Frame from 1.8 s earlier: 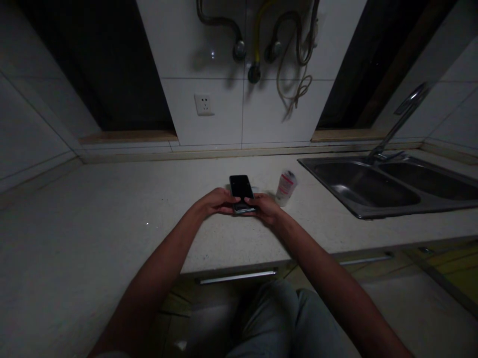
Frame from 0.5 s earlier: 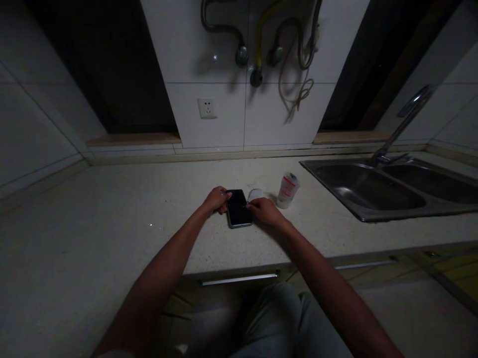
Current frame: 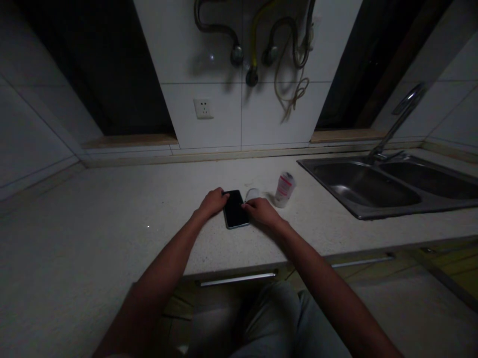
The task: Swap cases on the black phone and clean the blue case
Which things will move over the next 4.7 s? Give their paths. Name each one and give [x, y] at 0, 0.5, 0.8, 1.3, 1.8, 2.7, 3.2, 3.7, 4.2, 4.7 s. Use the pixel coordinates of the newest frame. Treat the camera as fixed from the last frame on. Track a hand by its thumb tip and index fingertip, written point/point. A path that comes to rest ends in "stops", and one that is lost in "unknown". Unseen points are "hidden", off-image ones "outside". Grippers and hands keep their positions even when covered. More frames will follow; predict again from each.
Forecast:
left hand: [228, 195]/[225, 196] [211, 190]/[210, 192] [212, 192]/[212, 193] [215, 194]/[216, 196] [220, 194]/[221, 196] [220, 193]/[221, 191] stops
right hand: [244, 205]/[245, 213] [260, 201]/[259, 203] [260, 201]/[260, 203] [259, 200]/[259, 203] [257, 198]/[259, 200] [255, 198]/[256, 202] [251, 195]/[251, 199] stops

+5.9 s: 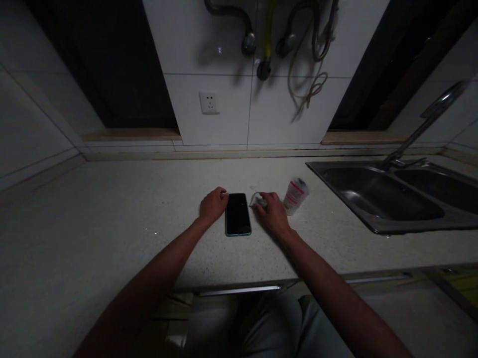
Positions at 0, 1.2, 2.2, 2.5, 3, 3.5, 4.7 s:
small white cleaning cloth: [258, 201] [253, 205] [252, 202] [267, 191] [266, 197] stops
left hand: [226, 195]/[226, 193] [260, 219]/[254, 195] [247, 199]/[246, 196] [234, 195]/[227, 189] [242, 204]/[229, 203] [240, 205]/[235, 204] [222, 183]/[246, 196]
right hand: [257, 204]/[258, 196] [257, 195]/[258, 198] [258, 195]/[259, 198] [267, 191]/[269, 188] [248, 206]/[247, 211] unknown

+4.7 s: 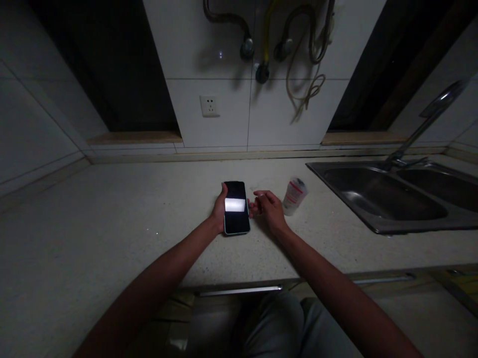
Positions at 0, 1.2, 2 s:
left hand: [222, 184]/[246, 196] [214, 184]/[239, 192] [222, 184]/[230, 192]
right hand: [258, 192]/[255, 195] [244, 205]/[246, 215] [247, 205]/[246, 215]

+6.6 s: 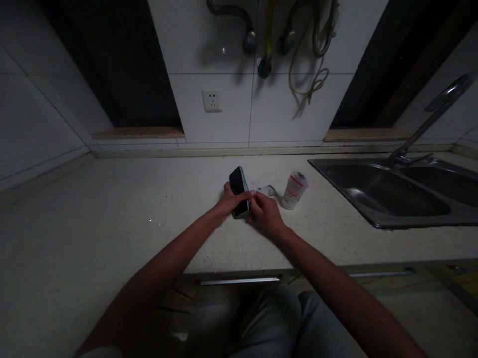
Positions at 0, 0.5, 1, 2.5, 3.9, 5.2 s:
black smartphone: [239, 192] [238, 190] [234, 194] [226, 191] [213, 196] [210, 203]
blue phone case: [246, 192] [242, 190] [239, 189] [257, 188] [246, 204] [247, 208]
right hand: [248, 199]/[248, 205] [245, 207]/[240, 200] [245, 205]/[243, 194] [269, 192]/[274, 178] [256, 206]/[256, 201] [262, 200]/[262, 202]

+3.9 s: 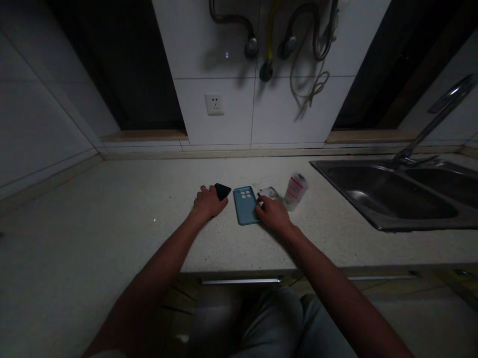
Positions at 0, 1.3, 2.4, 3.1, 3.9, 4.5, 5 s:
small white cleaning cloth: [268, 194] [265, 197] [269, 197] [242, 196] [241, 198] [237, 211] hidden
white and pink squeeze tube: [296, 191] [296, 191] [296, 191] [296, 191] [294, 192] [291, 191] [276, 191]
left hand: [227, 198]/[214, 190] [241, 197]/[237, 187] [260, 204]/[254, 206] [236, 182]/[238, 186] [240, 187]/[237, 188] [244, 194]/[240, 198] [260, 198]/[257, 198]
right hand: [257, 207]/[257, 202] [263, 201]/[263, 203] [282, 184]/[282, 194] [322, 187]/[322, 190] [306, 181]/[314, 183] [292, 183]/[291, 184] [277, 187]/[276, 184]

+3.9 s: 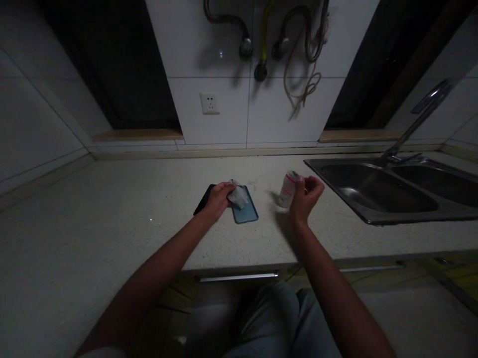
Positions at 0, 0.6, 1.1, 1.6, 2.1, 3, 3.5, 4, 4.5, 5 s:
small white cleaning cloth: [238, 196] [234, 208] hidden hidden hidden [247, 210] [252, 213] [245, 215] [238, 216] [236, 214]
white and pink squeeze tube: [289, 189] [286, 188] [272, 188] [271, 191] [273, 191] [270, 192] [271, 193] [278, 189] [281, 189] [274, 194]
left hand: [237, 185]/[233, 186] [240, 192]/[236, 196] [256, 195]/[253, 195] [259, 197]/[255, 200] unknown
right hand: [301, 179]/[308, 180] [287, 180]/[286, 182] [272, 185]/[272, 181] [275, 181]/[271, 185] [285, 178]/[282, 182] [266, 187]/[267, 183] [266, 187]/[265, 184] [281, 179]/[280, 180] [288, 179]/[288, 178] [261, 196]/[267, 184]

